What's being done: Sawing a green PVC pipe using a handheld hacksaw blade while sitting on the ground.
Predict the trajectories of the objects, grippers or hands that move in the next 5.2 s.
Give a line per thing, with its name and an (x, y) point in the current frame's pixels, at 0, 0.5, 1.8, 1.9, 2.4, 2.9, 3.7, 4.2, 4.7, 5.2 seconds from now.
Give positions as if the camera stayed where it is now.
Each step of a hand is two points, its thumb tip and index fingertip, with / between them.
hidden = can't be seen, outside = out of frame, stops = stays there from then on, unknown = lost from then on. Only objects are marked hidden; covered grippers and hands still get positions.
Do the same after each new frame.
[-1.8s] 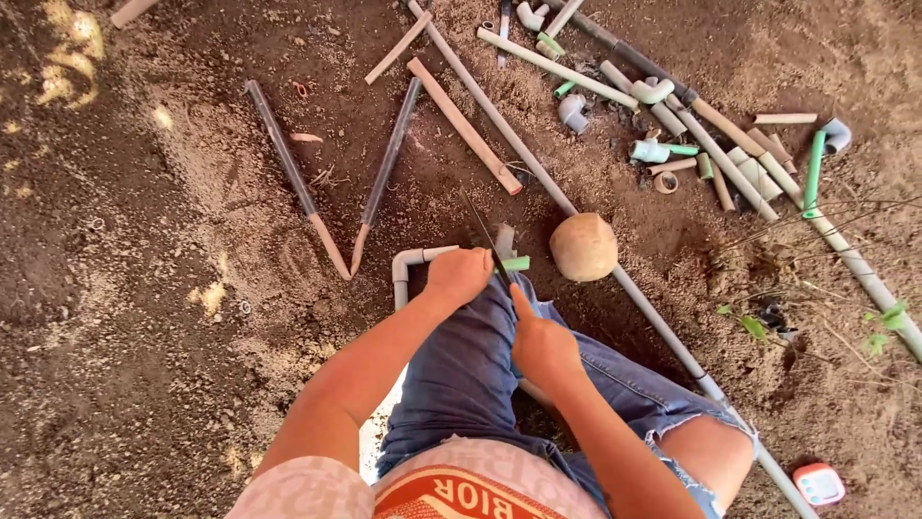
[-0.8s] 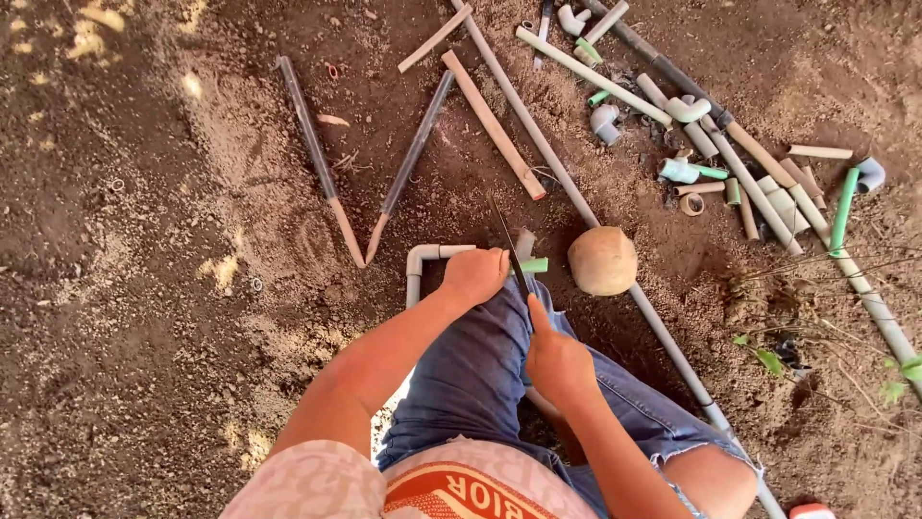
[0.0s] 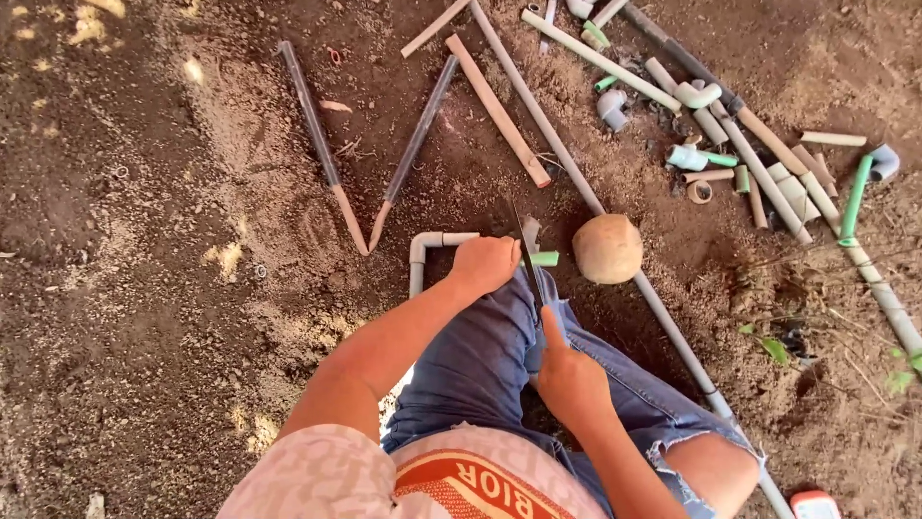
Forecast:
green PVC pipe: (533, 259) (534, 256) (531, 262) (530, 267) (536, 275) (532, 262) (534, 262) (549, 269) (533, 262) (538, 265)
hacksaw blade: (530, 270) (537, 278) (527, 265) (530, 278) (529, 266) (530, 273) (529, 263) (539, 249) (531, 271) (535, 267)
left hand: (514, 245)/(499, 259) (516, 244)/(502, 260) (513, 245)/(498, 261) (513, 246)/(499, 260) (518, 252)/(503, 267) (515, 244)/(500, 262) (518, 246)/(502, 263) (533, 254)/(516, 270) (513, 245)/(498, 263) (521, 248)/(507, 259)
right hand: (543, 362)/(550, 313) (553, 372)/(560, 325) (550, 351)/(546, 304) (551, 365)/(550, 316) (549, 347)/(548, 303) (547, 357)/(546, 313) (548, 351)/(546, 308) (557, 326)/(558, 285) (557, 348)/(553, 306) (551, 347)/(555, 305)

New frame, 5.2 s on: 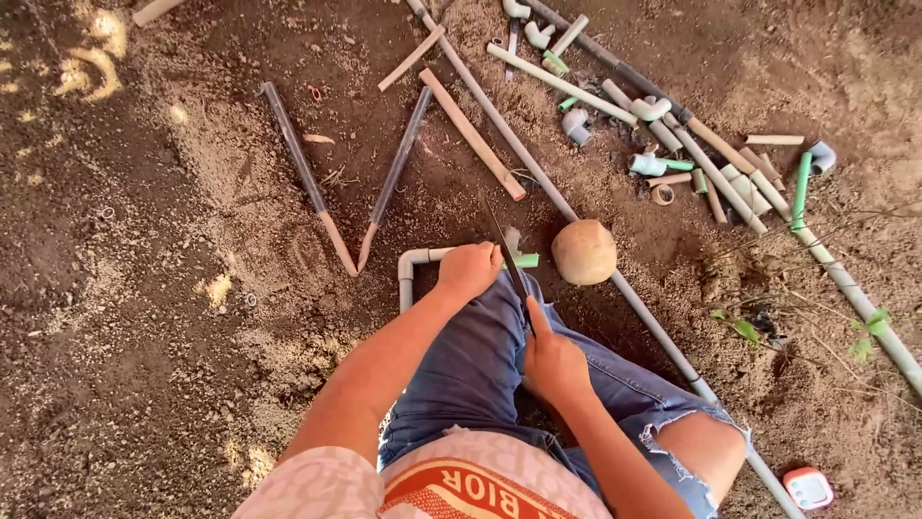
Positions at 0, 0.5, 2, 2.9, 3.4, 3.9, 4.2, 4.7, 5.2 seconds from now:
hacksaw blade: (511, 264) (514, 264) (496, 259) (497, 261) (490, 256) (491, 258) (500, 279) stops
left hand: (497, 248)/(484, 261) (501, 248)/(490, 260) (488, 261)/(477, 270) (487, 260)/(480, 273) (483, 258)/(474, 270) (480, 260)/(473, 272) stops
right hand: (534, 338)/(533, 298) (536, 342)/(537, 301) (520, 333)/(518, 295) (529, 336)/(520, 296) (525, 331)/(516, 290) (522, 333)/(515, 292) (531, 356)/(523, 312) stops

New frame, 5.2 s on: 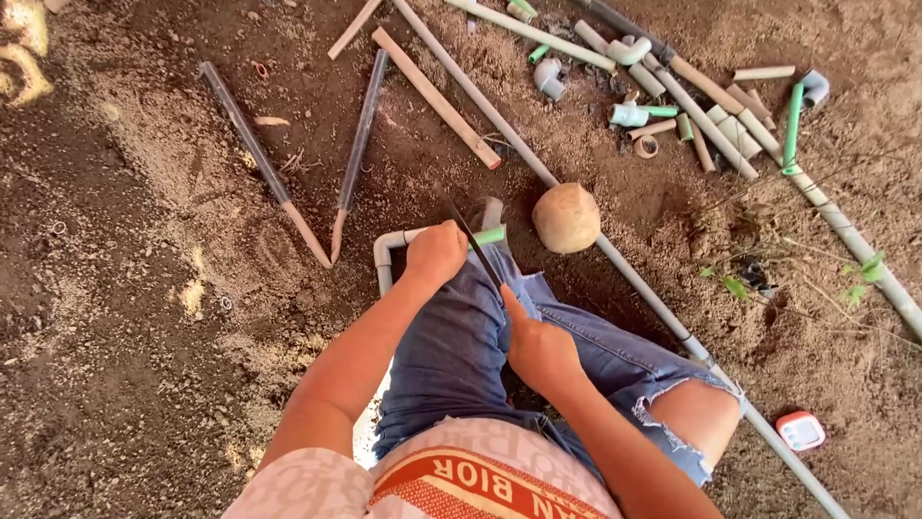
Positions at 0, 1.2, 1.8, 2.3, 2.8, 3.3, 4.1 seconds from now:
right hand: (522, 332)/(507, 287) (514, 313)/(499, 269) (521, 324)/(507, 280) (518, 326)/(507, 284) (513, 323)/(503, 282) (515, 333)/(510, 289) (533, 339)/(532, 307)

